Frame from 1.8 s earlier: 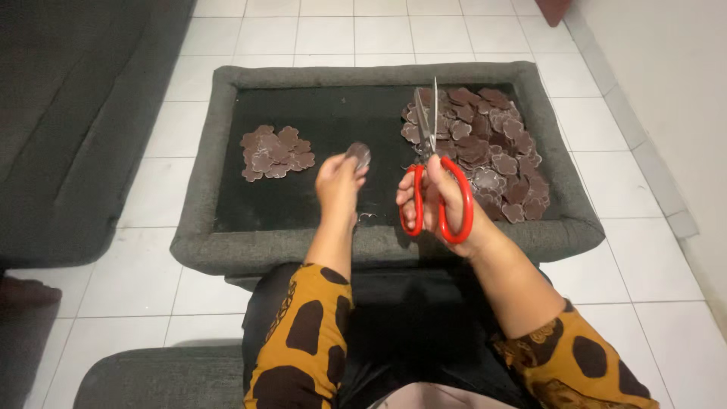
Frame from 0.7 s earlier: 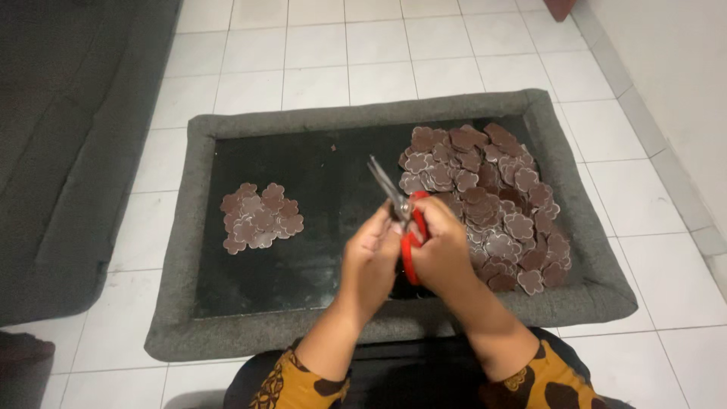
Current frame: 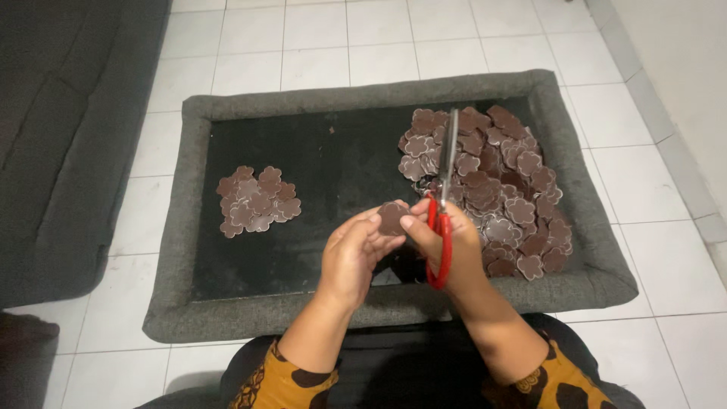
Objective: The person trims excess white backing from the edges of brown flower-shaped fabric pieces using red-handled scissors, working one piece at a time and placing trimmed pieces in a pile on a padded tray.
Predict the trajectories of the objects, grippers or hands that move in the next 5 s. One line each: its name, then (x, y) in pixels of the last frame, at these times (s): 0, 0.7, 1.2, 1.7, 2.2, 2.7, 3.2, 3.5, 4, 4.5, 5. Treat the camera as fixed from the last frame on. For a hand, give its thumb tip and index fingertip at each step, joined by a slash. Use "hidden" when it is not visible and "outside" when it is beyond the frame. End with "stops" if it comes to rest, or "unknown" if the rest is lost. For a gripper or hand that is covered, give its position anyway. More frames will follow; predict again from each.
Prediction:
red-handled scissors: (442, 202) (450, 201) (449, 199) (457, 203) (461, 207) (460, 205) (460, 208) (452, 224) (467, 223) (459, 226) (457, 222)
brown flower-shaped fabric piece: (393, 218) (399, 215) (394, 212) (399, 216) (404, 218) (401, 219) (404, 219) (406, 223) (398, 228) (402, 231) (404, 229)
left hand: (370, 219)/(395, 208) (386, 222)/(399, 209) (381, 220)/(392, 202) (383, 228)/(387, 198) (382, 230)/(387, 206) (386, 227)/(390, 207) (383, 228)/(379, 203) (407, 247)/(402, 214) (385, 239)/(395, 218) (384, 241)/(393, 217) (393, 237)/(400, 218)
right hand: (407, 222)/(414, 214) (414, 218)/(419, 212) (413, 215)/(419, 210) (418, 219)/(427, 213) (423, 222)/(433, 212) (422, 225)/(431, 213) (421, 226)/(431, 215) (417, 236)/(426, 227) (426, 233)/(436, 226) (419, 239)/(429, 230) (420, 236)/(429, 228)

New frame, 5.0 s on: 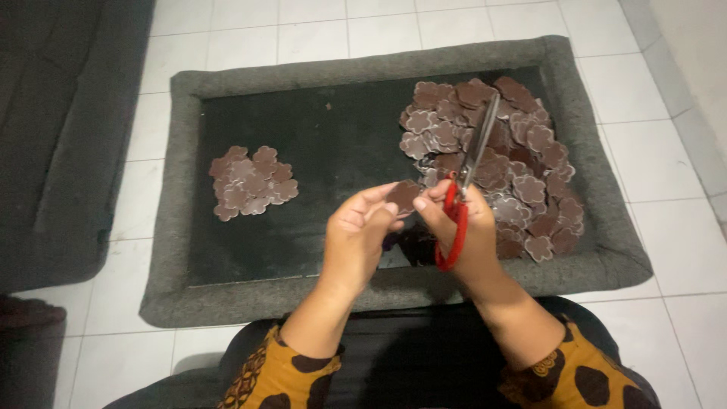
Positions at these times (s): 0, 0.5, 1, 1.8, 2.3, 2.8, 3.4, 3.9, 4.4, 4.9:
red-handled scissors: (461, 189) (458, 185) (460, 181) (459, 179) (457, 179) (457, 180) (456, 178) (459, 179) (454, 178) (443, 201)
left hand: (392, 205)/(401, 186) (385, 196)/(394, 180) (387, 195)/(395, 180) (381, 201)/(396, 185) (381, 201)/(396, 185) (380, 202)/(395, 185) (375, 199)/(392, 184) (377, 199)/(389, 182) (364, 201)/(358, 168) (394, 215)/(385, 170)
right hand: (422, 204)/(432, 195) (418, 197)/(430, 189) (420, 197)/(432, 188) (419, 199)/(428, 190) (419, 199)/(426, 191) (419, 200)/(426, 192) (416, 200)/(425, 191) (424, 197)/(426, 192) (414, 199)/(425, 189) (406, 214)/(417, 203)

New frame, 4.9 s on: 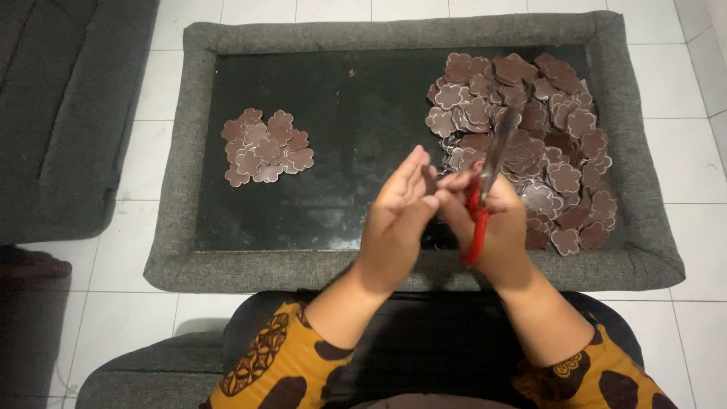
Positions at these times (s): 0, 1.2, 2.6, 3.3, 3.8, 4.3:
red-handled scissors: (484, 187) (458, 187) (424, 202) (421, 200) (421, 208) (418, 206)
brown flower-shaped fabric piece: (429, 180) (391, 144) (391, 158) (387, 157) (384, 152) (385, 150)
left hand: (431, 198)/(423, 148) (382, 149)/(387, 144) (394, 164)/(383, 170) (389, 163)/(378, 164) (388, 160)/(381, 158) (390, 159)/(381, 156)
right hand: (440, 198)/(454, 187) (426, 214)/(426, 197) (415, 220)/(399, 219) (414, 213)/(401, 227) (417, 230)/(400, 229) (406, 224)/(403, 227)

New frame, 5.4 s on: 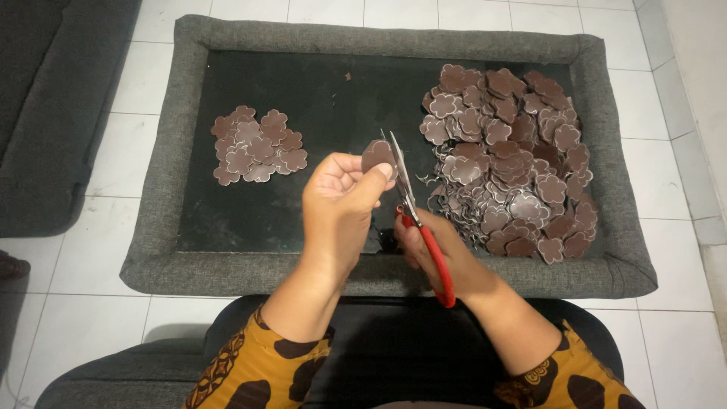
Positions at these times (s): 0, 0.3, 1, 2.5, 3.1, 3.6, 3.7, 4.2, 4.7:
brown flower-shaped fabric piece: (379, 159) (379, 158) (381, 167) (386, 170) (386, 169) (388, 172) (391, 177) (388, 174) (395, 179)
left hand: (383, 168)/(377, 166) (383, 168)/(374, 164) (384, 177)/(375, 171) (389, 179)/(386, 173) (390, 178)/(387, 173) (394, 182)/(392, 178) (398, 181)/(397, 180) (394, 181)/(396, 181) (400, 186)/(402, 183)
right hand: (406, 230)/(404, 245) (407, 232)/(411, 247) (403, 246)/(409, 244) (410, 242)/(407, 240) (411, 242)/(407, 240) (417, 246)/(408, 239) (420, 243)/(408, 240) (418, 245)/(409, 237) (424, 239)/(395, 227)

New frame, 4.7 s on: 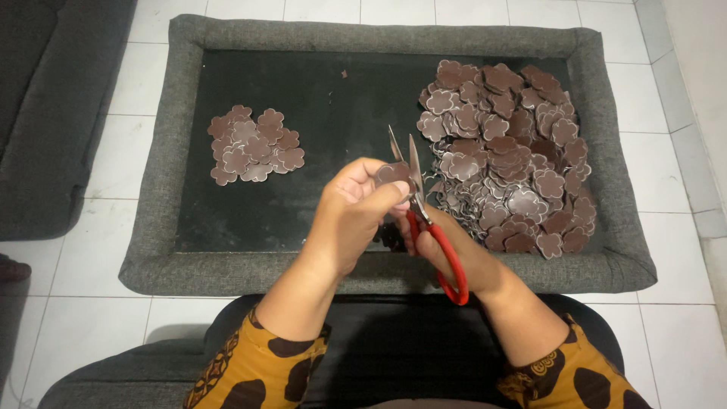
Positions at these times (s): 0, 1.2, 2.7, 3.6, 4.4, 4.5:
brown flower-shaped fabric piece: (393, 178) (393, 178) (374, 172) (374, 175) (367, 175) (367, 174)
left hand: (399, 186)/(400, 182) (397, 181)/(391, 183) (381, 171)/(386, 169) (384, 174)/(389, 173) (380, 178)/(383, 177) (379, 177)/(382, 177)
right hand: (424, 239)/(394, 227) (411, 223)/(403, 234) (405, 222)/(413, 238) (407, 225)/(411, 243) stops

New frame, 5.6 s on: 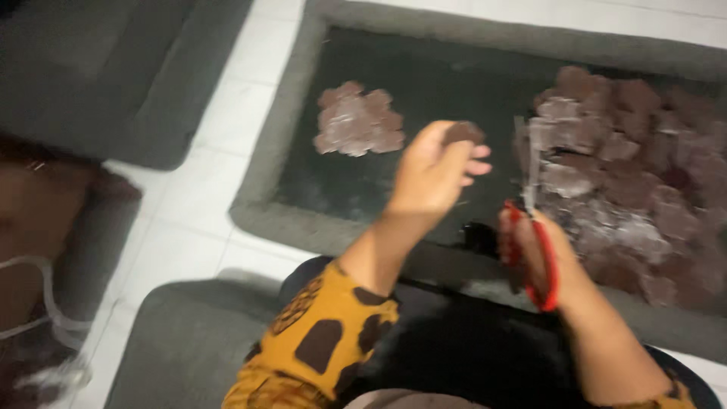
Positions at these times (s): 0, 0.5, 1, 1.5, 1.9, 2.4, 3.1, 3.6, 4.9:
red-handled scissors: (530, 214) (525, 210) (523, 211) (521, 210) (517, 212) (514, 212) (515, 210) (516, 209) (510, 211)
brown flower-shaped fabric piece: (463, 136) (470, 130) (467, 123) (471, 126) (490, 148) (490, 158) (490, 158) (488, 155) (483, 151)
left hand: (469, 143)/(474, 131) (470, 136)/(482, 126) (461, 132)/(476, 117) (467, 135)/(475, 120) (489, 155)/(496, 150) (491, 164)/(492, 162) (490, 163)/(489, 163) (488, 162)/(489, 160) (485, 161)/(479, 158)
right hand: (522, 219)/(502, 230) (518, 220)/(497, 223) (514, 221)/(496, 229) (511, 221)/(495, 230) (507, 233)/(490, 225) (508, 234)/(487, 227) (507, 224)/(493, 235) (508, 224)/(500, 239) (497, 229)/(503, 243)

